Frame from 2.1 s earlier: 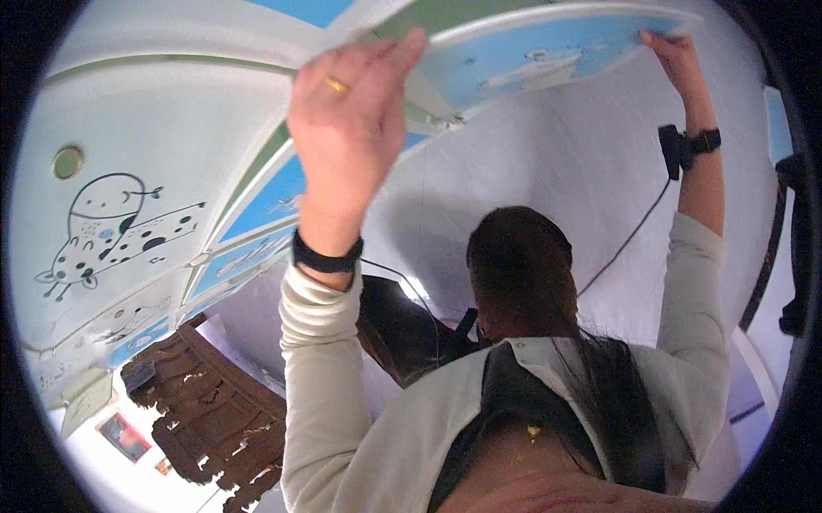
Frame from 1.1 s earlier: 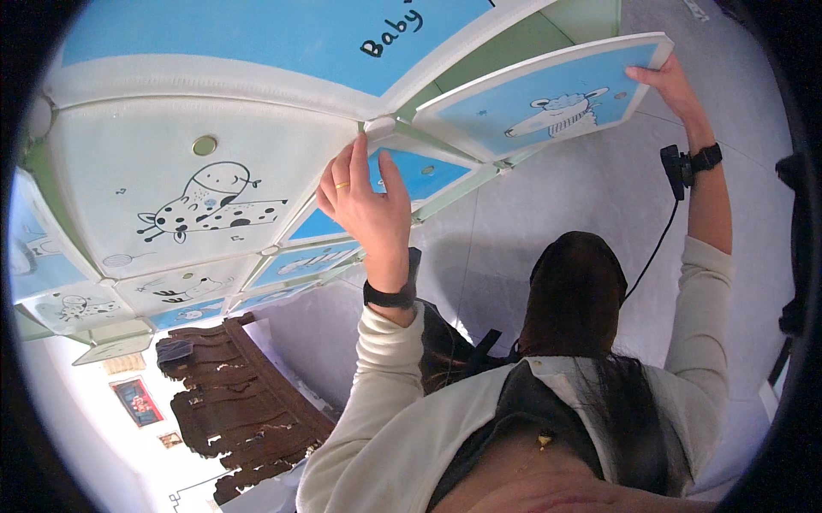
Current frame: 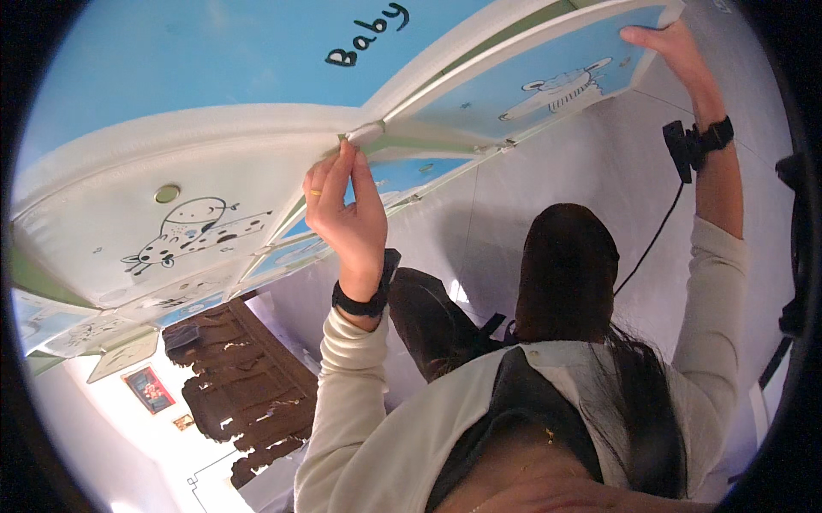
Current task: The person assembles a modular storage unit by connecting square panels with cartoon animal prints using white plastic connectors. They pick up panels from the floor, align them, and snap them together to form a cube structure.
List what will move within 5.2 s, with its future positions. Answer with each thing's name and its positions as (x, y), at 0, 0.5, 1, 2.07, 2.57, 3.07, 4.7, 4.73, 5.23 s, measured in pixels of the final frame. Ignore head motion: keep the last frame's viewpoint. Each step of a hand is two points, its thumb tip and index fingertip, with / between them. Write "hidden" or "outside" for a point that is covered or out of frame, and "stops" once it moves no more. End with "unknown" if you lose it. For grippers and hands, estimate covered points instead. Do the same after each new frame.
blue door panel with sheep print: (546, 85) (554, 88) (563, 75) (557, 34) (557, 34) (557, 34) hidden hidden hidden
left hand: (356, 158)/(350, 142) (407, 209)/(405, 196) (505, 153)/(493, 137) (449, 307)/(457, 304) (728, 352)/(698, 337) (608, 399)/(597, 392) unknown
right hand: (623, 34)/outside (635, 75)/(634, 54) (639, 53)/(637, 45) (638, 322)/(638, 331) (767, 358)/(769, 358) unknown

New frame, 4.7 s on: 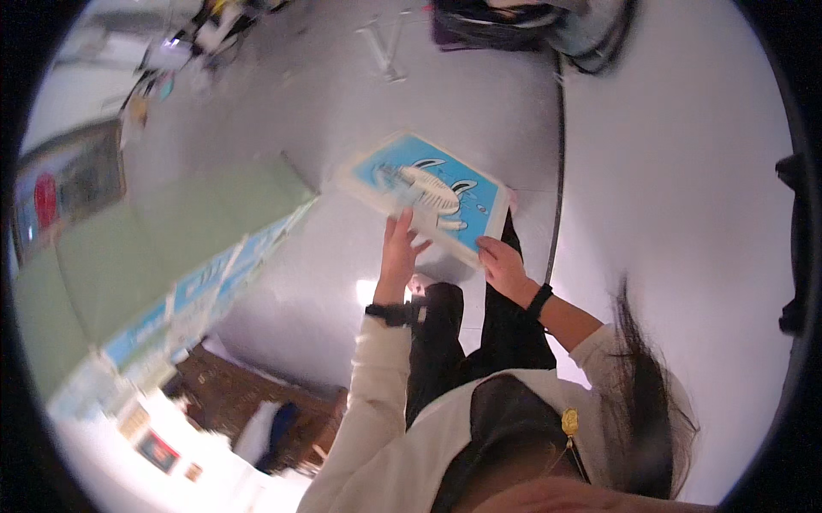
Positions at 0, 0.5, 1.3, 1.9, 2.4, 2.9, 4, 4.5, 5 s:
blue panel with rabbit and camera print: (426, 192) (400, 159) (390, 178) (371, 199) (317, 85) outside outside outside outside
blue panel with scarf-wearing sheep print: hidden hidden hidden hidden (157, 293) (132, 114) (125, 158) stops
left hand: (408, 226)/(412, 221) (421, 247)/(415, 238) (405, 282)/(402, 265) (361, 294)/(364, 288) (202, 361)/(202, 357) (111, 190)/(114, 187) unknown
right hand: (491, 251)/(488, 243) (495, 139)/(485, 126) (420, 113)/(407, 113) (391, 152)/(375, 144) (370, 41)/(369, 49) (581, 26)/(569, 6) unknown

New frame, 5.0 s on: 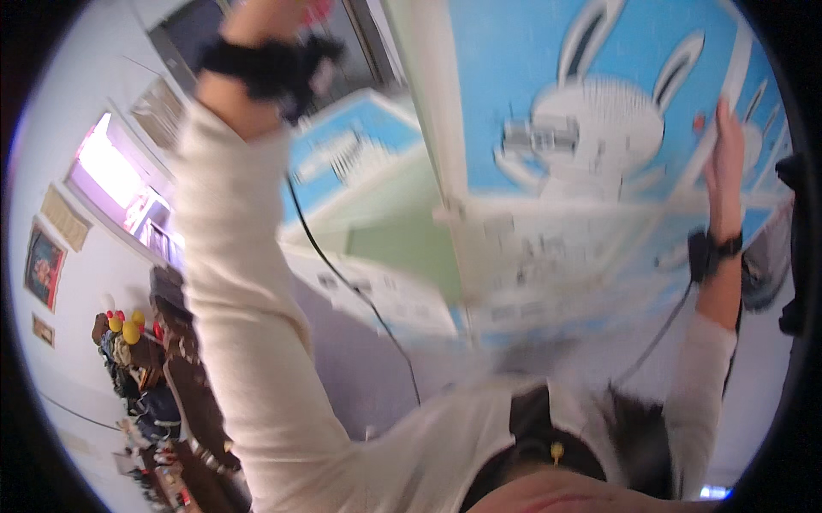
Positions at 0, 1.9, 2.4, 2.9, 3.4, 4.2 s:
blue panel with rabbit and camera print: (591, 103) (498, 84) (574, 76) (586, 104) (614, 128) (611, 143)
left hand: outside outside outside outside outside (399, 219)/(406, 195)
right hand: (723, 102)/(708, 94) (706, 68)/(709, 56) (718, 115)/(716, 101) (716, 107)/(726, 95) (716, 153)/(720, 144) (750, 146)/(751, 136)

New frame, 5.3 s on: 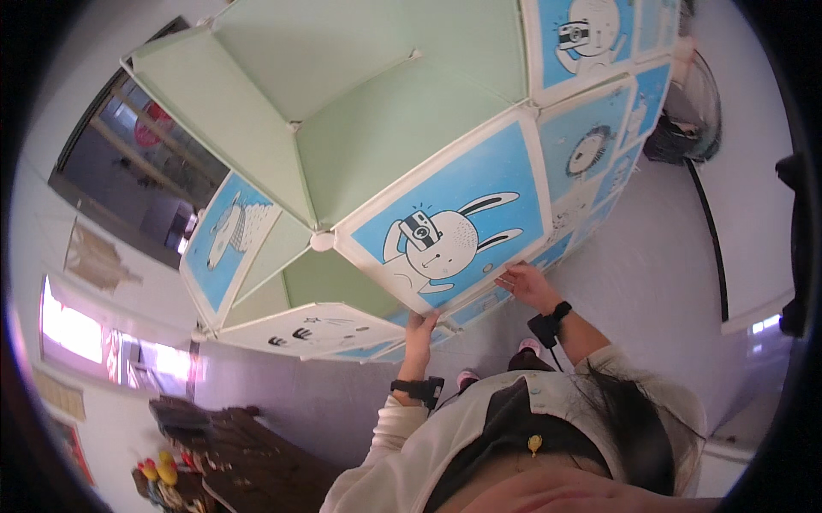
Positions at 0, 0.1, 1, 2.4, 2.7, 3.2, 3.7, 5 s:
round white plastic connector: hidden hidden hidden (566, 152) (566, 152) (566, 152) (566, 157) (682, 204)
left hand: (438, 314)/(430, 303) (437, 314)/(429, 304) (533, 334)/(533, 336) (636, 202)/(637, 212) (652, 195)/(655, 203) (661, 176)/(665, 181) (665, 168)/(669, 171) (701, 237)/(698, 239)
right hand: (510, 267)/(506, 262) (510, 271)/(506, 265) (600, 338)/(598, 339) (664, 159)/(664, 162) (627, 121)/(627, 123) (583, 140)/(585, 142) (565, 159)/(563, 155) (686, 203)/(683, 210)

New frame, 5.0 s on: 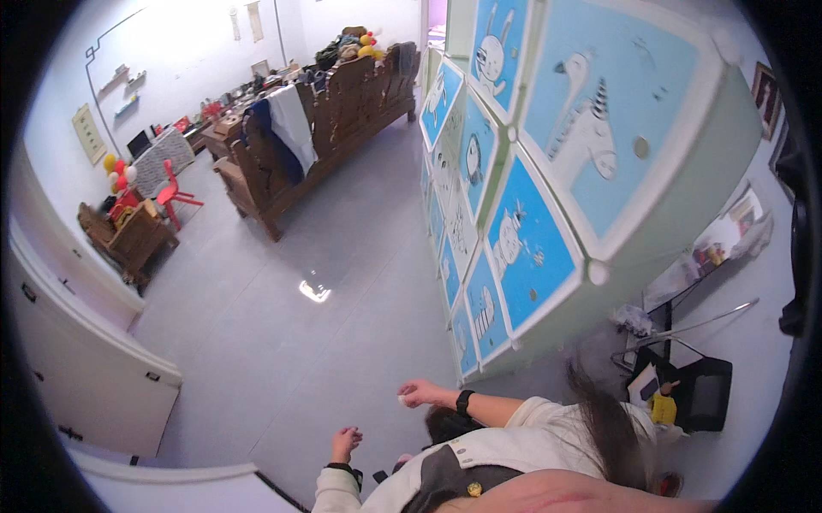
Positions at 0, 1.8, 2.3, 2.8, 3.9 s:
round white plastic connector: (406, 399) hidden outside stops
left hand: (353, 429)/(356, 429) outside outside stops

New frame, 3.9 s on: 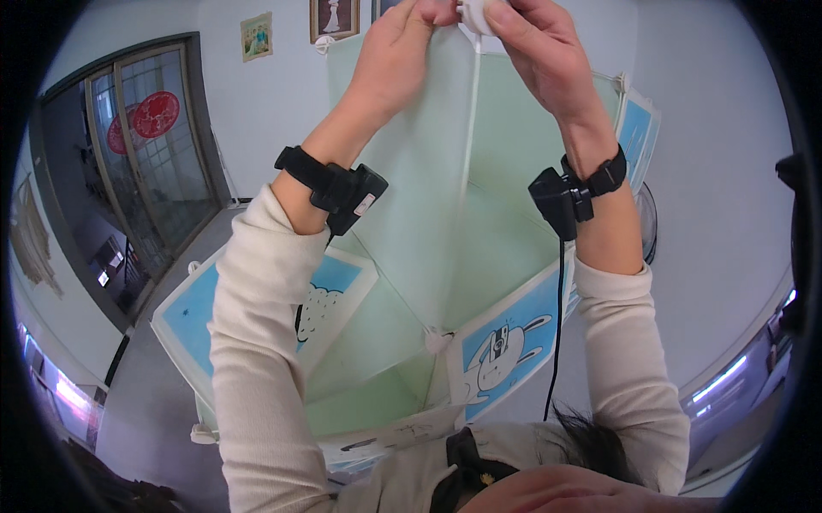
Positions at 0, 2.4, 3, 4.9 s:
blue panel with rabbit and camera print: (507, 349) (507, 342) (567, 226) (470, 223)
round white plastic connector: (477, 15) outside (398, 5) hidden
left hand: (419, 10)/(437, 20) outside outside outside
right hand: (497, 4)/outside (536, 373)/(522, 366) (627, 214)/(616, 203) unknown

